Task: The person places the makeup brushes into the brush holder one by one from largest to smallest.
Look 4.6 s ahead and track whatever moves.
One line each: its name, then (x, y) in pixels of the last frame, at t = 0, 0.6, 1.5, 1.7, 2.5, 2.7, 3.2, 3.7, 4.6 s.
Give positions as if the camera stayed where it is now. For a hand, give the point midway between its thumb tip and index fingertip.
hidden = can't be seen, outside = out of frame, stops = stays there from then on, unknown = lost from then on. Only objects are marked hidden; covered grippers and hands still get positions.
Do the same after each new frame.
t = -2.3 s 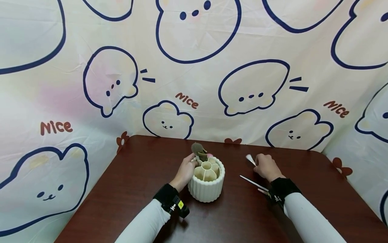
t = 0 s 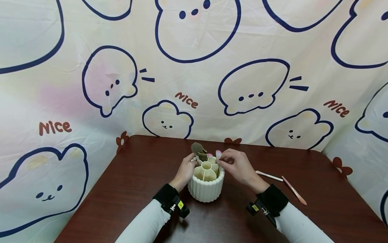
long peach makeup brush: (294, 190) (294, 190) (294, 190) (294, 190) (294, 190) (295, 191) (285, 197) (278, 197) (242, 166)
right hand: (224, 162) (224, 163) (227, 163) (241, 158) (294, 179) (298, 187) (290, 196) (289, 195) (247, 165)

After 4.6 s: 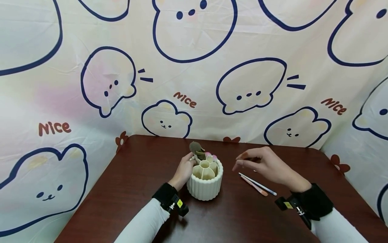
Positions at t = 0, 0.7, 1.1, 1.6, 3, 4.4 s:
long peach makeup brush: (238, 164) (217, 164) (216, 167) (214, 167) hidden hidden
right hand: (244, 163) (221, 166) (220, 170) (219, 172) (240, 166) (255, 191)

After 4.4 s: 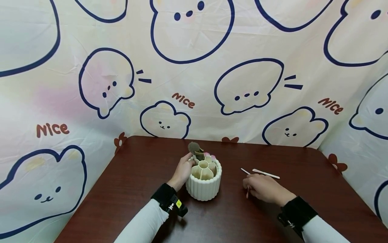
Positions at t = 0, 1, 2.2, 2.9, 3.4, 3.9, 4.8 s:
small pink brush with orange bristles: (248, 189) (232, 162) (212, 167) (212, 168) hidden hidden hidden
right hand: (253, 190) (238, 164) (217, 169) (217, 172) (222, 167) (247, 158) (270, 174)

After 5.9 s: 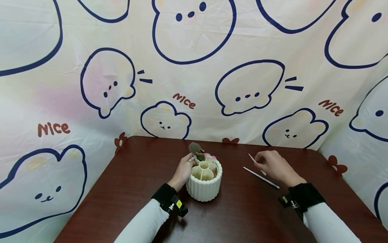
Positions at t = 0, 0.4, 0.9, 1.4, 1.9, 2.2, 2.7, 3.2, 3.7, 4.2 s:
short white makeup brush: (257, 164) (236, 156) (217, 163) (213, 168) (213, 169) hidden hidden hidden hidden hidden
long thin white makeup brush: (261, 178) (261, 178) (261, 178) (261, 178) (261, 178) (261, 178) (261, 178) (260, 177) (267, 186) hidden
right hand: (260, 164) (242, 157) (224, 163) (218, 171) (218, 172) (219, 171) (243, 162) (264, 178) (270, 182) unknown

